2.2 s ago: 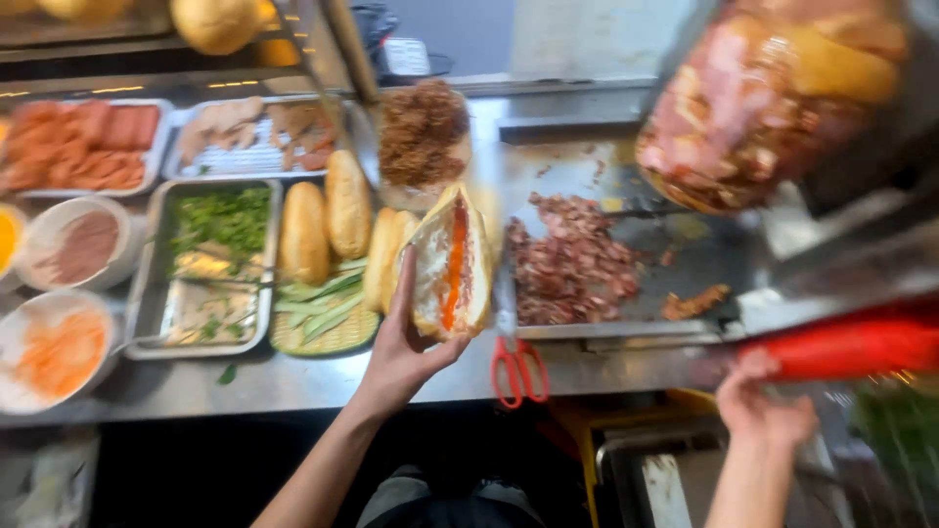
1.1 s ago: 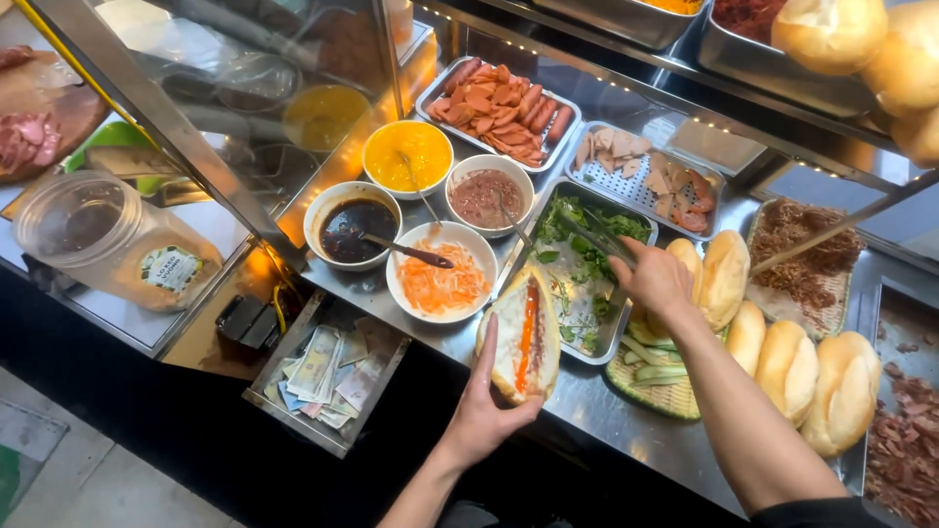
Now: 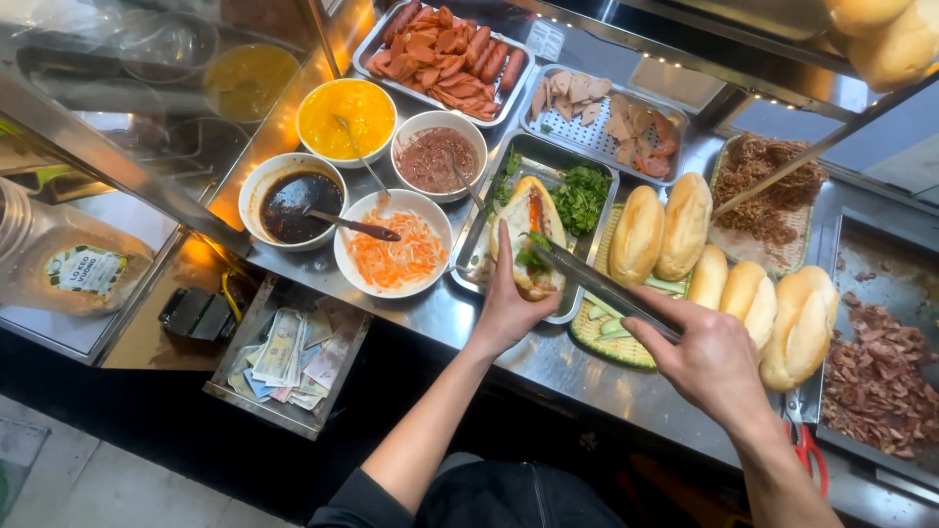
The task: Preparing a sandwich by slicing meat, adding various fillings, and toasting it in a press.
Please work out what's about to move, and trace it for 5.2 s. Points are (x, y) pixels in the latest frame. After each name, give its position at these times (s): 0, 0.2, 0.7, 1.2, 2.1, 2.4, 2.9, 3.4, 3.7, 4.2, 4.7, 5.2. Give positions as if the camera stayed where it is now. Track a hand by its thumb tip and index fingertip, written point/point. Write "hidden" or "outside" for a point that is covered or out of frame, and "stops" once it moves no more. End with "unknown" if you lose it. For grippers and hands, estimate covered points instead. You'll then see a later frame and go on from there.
split baguette sandwich: (528, 238) (538, 249) (504, 263) (508, 265) (538, 248) (534, 262) (549, 259) (577, 239) (577, 215) (579, 207) (546, 171) (564, 158)
metal tongs: (609, 290) (606, 260) (615, 264) (631, 262) (672, 307) (670, 333) (695, 328) (679, 303) (768, 208) (789, 211) (659, 121) (621, 110)
bunch of green herbs: (533, 255) (544, 246) (508, 251) (512, 255) (542, 254) (539, 269) (554, 268) (578, 250) (578, 230) (578, 224) (544, 188) (566, 176)
cucumber strip: hidden hidden hidden hidden hidden hidden (624, 275) (582, 225) (582, 200) (583, 194) (554, 158) (559, 155)
left hand: (557, 302)/(500, 219) (566, 320)/(506, 227) (532, 316)/(469, 245) (538, 318)/(476, 246) (576, 315)/(508, 230) (552, 308)/(506, 243) (571, 320)/(521, 239) (601, 297)/(543, 215) (603, 273)/(541, 195) (598, 269)/(546, 186) (560, 216)/(523, 150) (584, 206)/(536, 145)
right hand: (632, 321)/(636, 284) (623, 295)/(626, 263) (629, 293)/(638, 260) (644, 290)/(646, 265) (680, 361)/(692, 315) (692, 369)/(690, 333) (699, 365)/(708, 334) (661, 353)/(669, 315) (715, 259)/(728, 239) (730, 275)/(744, 253) (653, 172)/(668, 158) (621, 201)/(633, 186)

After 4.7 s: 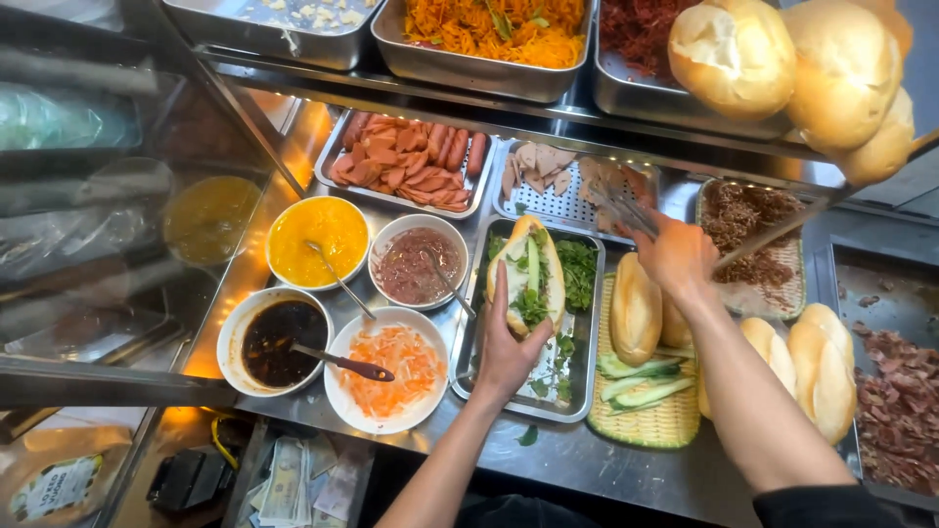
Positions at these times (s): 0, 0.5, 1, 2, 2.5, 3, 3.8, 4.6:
split baguette sandwich: (527, 279) (542, 255) (535, 246) (517, 241) (528, 246) (326, 247) (338, 231) (342, 221)
metal tongs: (631, 216) (595, 271) (659, 218) (615, 226) (595, 281) (452, 181) (426, 169) (472, 192)
bunch of green herbs: (528, 296) (547, 273) (539, 267) (526, 262) (534, 272) (333, 275) (340, 255) (344, 246)
pale pork roll slice: hidden (536, 222) (540, 221) (520, 229) (528, 222) (324, 231) hidden hidden
pale pork roll slice: hidden hidden hidden hidden (548, 252) (347, 259) (355, 245) (358, 237)
left hand: (550, 326)/(500, 258) (572, 304)/(512, 243) (567, 297)/(509, 236) (553, 284)/(489, 232) (567, 291)/(486, 231) (374, 286)/(282, 245) (374, 277)/(312, 220) (377, 263)/(315, 209)
right hand: (634, 241)/(644, 223) (609, 297)/(618, 274) (661, 236)/(672, 225) (628, 251)/(635, 243) (618, 315)/(617, 272) (461, 198)/(457, 173) (441, 201)/(444, 171) (484, 214)/(489, 195)

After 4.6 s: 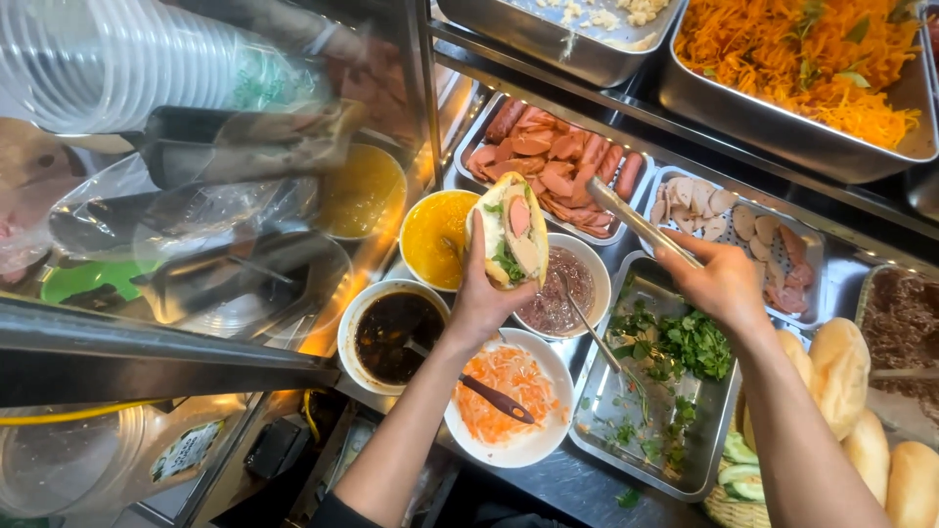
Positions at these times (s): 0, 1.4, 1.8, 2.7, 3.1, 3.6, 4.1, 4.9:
split baguette sandwich: (509, 232) (513, 235) (520, 237) outside outside outside outside outside
metal tongs: (646, 227) (642, 226) (688, 265) outside outside outside outside outside
bunch of green herbs: (505, 260) (514, 275) (524, 279) hidden hidden hidden hidden hidden
pale pork roll slice: (522, 254) (532, 257) (540, 262) outside outside outside outside outside
pink sausage slice: (518, 216) (522, 216) (530, 219) outside outside hidden hidden hidden
pink sausage slice: hidden (511, 248) (520, 250) outside outside outside outside outside
left hand: (541, 289)/(478, 210) (544, 297)/(476, 216) (549, 298)/(482, 215) outside outside outside outside outside
right hand: (657, 257)/(661, 234) (648, 249)/(663, 233) (707, 304)/(702, 269) outside outside outside outside outside

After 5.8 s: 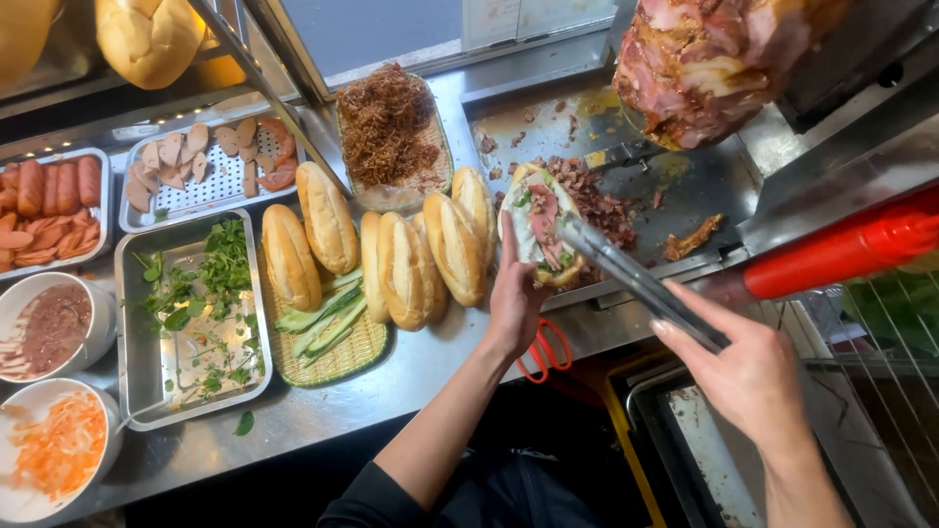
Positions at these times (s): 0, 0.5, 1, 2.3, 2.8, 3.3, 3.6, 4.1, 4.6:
split baguette sandwich: (541, 226) (522, 243) (537, 245) outside outside outside outside outside outside
metal tongs: (646, 286) (683, 270) (681, 273) outside outside outside outside outside outside
portion of chopped roast meat: (543, 210) (523, 220) (541, 224) outside outside outside outside outside outside
left hand: (538, 269)/(504, 214) (513, 289)/(481, 233) (526, 291)/(495, 233) outside outside outside outside outside outside
right hand: (658, 337)/(672, 287) (695, 302)/(702, 266) (703, 319)/(701, 274) outside outside outside outside outside outside

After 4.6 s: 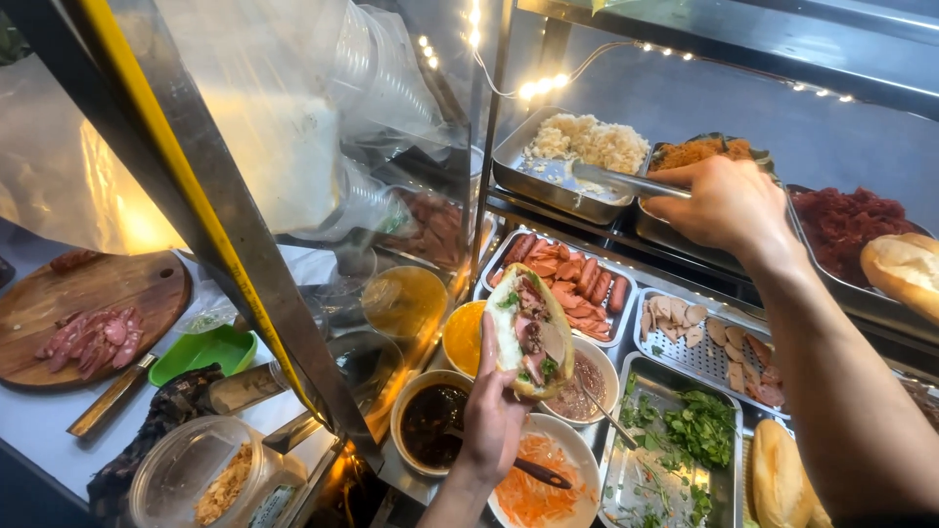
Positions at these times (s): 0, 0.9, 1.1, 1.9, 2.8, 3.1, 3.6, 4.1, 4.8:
split baguette sandwich: (528, 333) (573, 371) (565, 374) (550, 405) (556, 439) (546, 456) (534, 479) (473, 516) (494, 488)
metal tongs: (634, 183) (671, 383) (683, 426) (657, 454) (664, 498) (693, 518) (710, 494) (621, 504) (670, 506)
portion of chopped roast meat: (530, 320) (572, 373) hidden hidden hidden hidden hidden hidden hidden
portion of shredded cheese: (584, 175) (575, 334) (571, 356) (558, 385) (563, 417) (552, 431) (532, 466) (473, 507) (493, 482)
portion of pickled carrot and radish: hidden hidden hidden hidden hidden hidden hidden (559, 488) (583, 465)
left hand: (509, 371)/(483, 317) (550, 415)/(527, 350) (546, 421)/(523, 356) (547, 426)/(514, 384) (563, 471)/(511, 423) (564, 496)/(504, 442) (498, 521)/(481, 462) outside/(423, 508) outside/(447, 482)
right hand: (648, 200)/(648, 181) (706, 439)/(701, 379) (722, 472)/(714, 414) (703, 513)/(693, 446) outside/(714, 506) outside outside/(749, 501) outside/(631, 497) outside/(693, 501)

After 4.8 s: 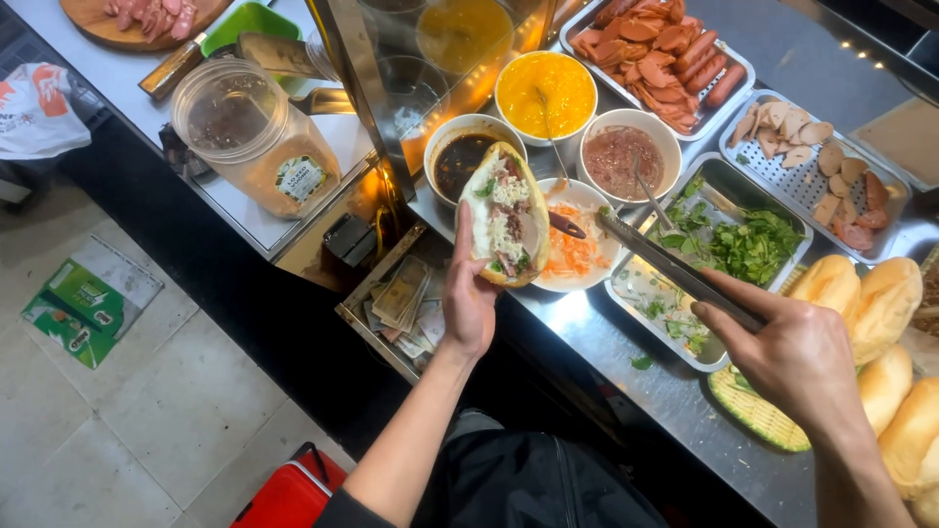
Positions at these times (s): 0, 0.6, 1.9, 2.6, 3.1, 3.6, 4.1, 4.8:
split baguette sandwich: (505, 216) (559, 205) (593, 210) (699, 252) (669, 276) (639, 223) (605, 211) (436, 254)
metal tongs: (678, 271) (651, 242) (741, 234) (753, 189) (693, 184) (671, 255) (723, 240) (696, 309)
dark brown sauce spoon: (560, 223) (560, 223) (560, 223) (560, 223) (560, 223) (560, 223) (560, 223) (535, 210)
portion of pickled carrot and radish: (602, 219) (557, 169) (597, 202) (708, 247) (700, 275) (635, 226) (611, 206) (438, 249)
left hand: (478, 258)/(461, 202) (542, 252)/(520, 191) (559, 263)/(543, 193) (651, 298)/(643, 224) (693, 249)/(621, 207) (592, 213)/(617, 189) (563, 206)/(585, 174) (436, 320)/(411, 236)
right hand: (699, 312)/(705, 273) (672, 299)/(689, 243) (741, 296)/(772, 241) (749, 252)/(739, 234) (706, 242)/(656, 239) (685, 320)/(719, 274) (734, 320)/(763, 263) (569, 239)/(587, 216)

